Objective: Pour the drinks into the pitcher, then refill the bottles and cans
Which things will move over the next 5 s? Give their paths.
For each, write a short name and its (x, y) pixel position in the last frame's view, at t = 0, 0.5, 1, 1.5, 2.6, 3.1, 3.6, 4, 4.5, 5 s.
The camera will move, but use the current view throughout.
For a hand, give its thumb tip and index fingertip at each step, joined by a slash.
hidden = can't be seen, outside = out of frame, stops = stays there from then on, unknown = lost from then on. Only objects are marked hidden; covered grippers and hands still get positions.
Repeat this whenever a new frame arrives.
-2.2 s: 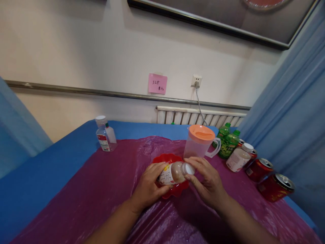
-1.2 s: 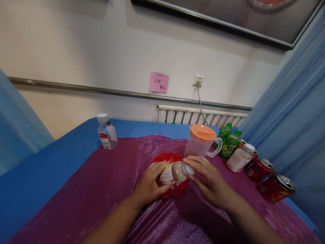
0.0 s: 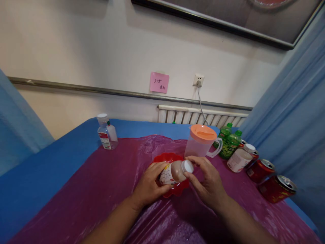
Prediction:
small white-labelled drink bottle: (175, 172) (182, 171) (250, 172) (249, 169) (250, 172) stops
clear bottle with green neck band: (106, 135) (106, 135) (106, 135) (106, 135) (106, 135) (103, 135) (112, 130) (158, 156) (160, 166) (169, 170)
white bottle cap: (102, 117) (102, 117) (102, 117) (102, 117) (102, 117) (100, 119) (99, 112) (174, 155) (183, 175) (190, 182)
left hand: (169, 184)/(171, 165) (173, 183)/(170, 159) (166, 171)/(168, 161) (164, 170)/(165, 160) (107, 141)/(103, 139) (112, 137)/(94, 138) (121, 131)/(111, 135) (157, 161)/(151, 145) (154, 170)/(160, 159) (160, 173)/(166, 160)
right hand: (187, 174)/(188, 159) (182, 185)/(188, 160) (246, 166)/(259, 163) (246, 162)/(261, 162) outside/(125, 234) outside/(132, 230) (189, 224)/(183, 223) (199, 214)/(195, 203) (182, 179)/(182, 174) (193, 186)/(186, 178)

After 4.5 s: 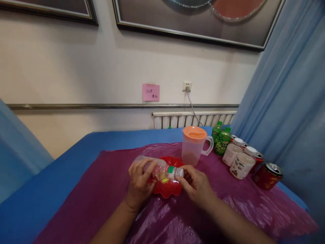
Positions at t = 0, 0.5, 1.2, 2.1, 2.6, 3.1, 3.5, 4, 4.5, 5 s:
clear bottle with green neck band: (157, 169) (165, 172) (167, 173) (136, 151) (116, 147) (159, 152) (166, 161) (166, 163) (167, 164) (168, 166)
white bottle cap: (179, 174) (185, 179) (190, 178) (202, 192) stops
clear pitcher with orange lid: (193, 146) (193, 146) (193, 146) (193, 146) (193, 146) (193, 146) (193, 145) (196, 139) (194, 132) (189, 131)
left hand: (152, 173)/(157, 162) (159, 176)/(163, 163) (161, 176)/(167, 165) (145, 155)/(135, 148) (123, 145)/(118, 146) (163, 157)/(154, 149) (166, 168)/(159, 157) (166, 171)/(159, 159) (167, 173)/(162, 160) (169, 172)/(163, 162)
right hand: (178, 178)/(178, 173) (189, 183)/(181, 176) (193, 185)/(189, 171) (203, 194)/(200, 188) (204, 196)/(200, 190) (207, 180)/(206, 171) (209, 139)/(209, 144) (206, 123)/(213, 132) (195, 117)/(205, 121) (188, 119)/(201, 119)

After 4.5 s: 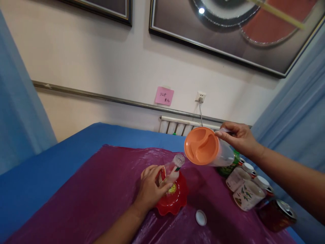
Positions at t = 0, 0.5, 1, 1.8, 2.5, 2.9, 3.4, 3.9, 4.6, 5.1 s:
clear pitcher with orange lid: (209, 148) (204, 146) (203, 147) (203, 147) (203, 147) (202, 147) (200, 146) (201, 146) (198, 147) (198, 150)
left hand: (169, 184)/(165, 168) (171, 184)/(167, 171) (173, 185)/(169, 174) (174, 185)/(168, 177) (174, 186)/(168, 177) (174, 188)/(169, 177) (173, 188)/(168, 177) (174, 187)/(168, 178) (173, 189)/(169, 175) (174, 187)/(169, 176)
right hand: (215, 133)/(223, 138) (208, 133)/(221, 136) (204, 135)/(217, 136) (204, 136)/(218, 136) (204, 135)/(217, 135) (200, 135)/(215, 135) (199, 134)/(215, 133) (199, 134)/(215, 133) (198, 136)/(213, 135) (197, 142)/(214, 139)

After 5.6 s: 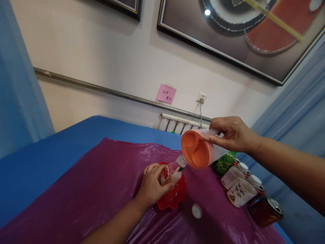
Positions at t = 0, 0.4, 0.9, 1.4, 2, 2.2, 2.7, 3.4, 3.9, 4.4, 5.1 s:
clear bottle with green neck band: (170, 174) (173, 171) (177, 172) (181, 173) (181, 180) (182, 180) (181, 178) (183, 183) (183, 185) (182, 183) (185, 182)
white bottle cap: (197, 211) (197, 211) (197, 211) (199, 208) (205, 166) (203, 167) (197, 173) (201, 175) (203, 178) (201, 176) (201, 176)
clear pitcher with orange lid: (203, 147) (207, 151) (202, 154) stops
left hand: (173, 182)/(169, 170) (170, 182)/(166, 167) (172, 181)/(167, 167) (174, 179)/(166, 165) (176, 189)/(171, 171) (178, 192)/(175, 174) (178, 189)/(175, 172) (178, 196)/(178, 174) (178, 196)/(179, 175) (177, 194)/(177, 174) (177, 188)/(176, 171)
right hand: (204, 138)/(218, 138) (222, 136)/(225, 146) (222, 154)/(216, 156) (201, 215)/(195, 205) (204, 169)/(208, 162) (205, 170)/(207, 163) (194, 172)/(194, 170) (201, 182)/(198, 168) (198, 186)/(200, 172) (200, 183)/(198, 171) (199, 181)/(201, 168)

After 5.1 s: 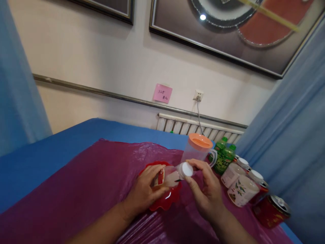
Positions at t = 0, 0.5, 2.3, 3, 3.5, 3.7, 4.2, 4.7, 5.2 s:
clear bottle with green neck band: (170, 177) (179, 177) (269, 208) stops
white bottle cap: (186, 169) (189, 176) (282, 191) stops
left hand: (167, 186)/(166, 168) (170, 187)/(169, 164) (140, 151)/(103, 126) (136, 144)/(111, 124) (136, 149)/(117, 130) (134, 149)/(116, 133) (111, 144)/(110, 144) (110, 166)/(108, 157) (117, 156)/(113, 149)
right hand: (188, 176)/(189, 162) (177, 192)/(186, 167) (204, 167)/(252, 151) (191, 152)/(210, 132) (183, 157)/(190, 136) (128, 224)/(128, 193) outside outside (209, 160)/(214, 156)

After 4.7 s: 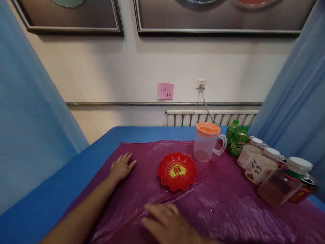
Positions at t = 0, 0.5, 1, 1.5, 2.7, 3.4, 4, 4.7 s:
clear pitcher with orange lid: (206, 142) (206, 142) (205, 132) hidden (219, 154) stops
left hand: (135, 161)/(132, 155) (138, 153)/(135, 148) (141, 148)/(138, 142) (163, 143)/(164, 140) (126, 170)/(125, 161) (146, 148)/(144, 144) (142, 142)/(139, 137) (205, 137)/(207, 133)
right hand: outside/(144, 219) (218, 144)/(224, 140) (220, 132)/(221, 141) unknown

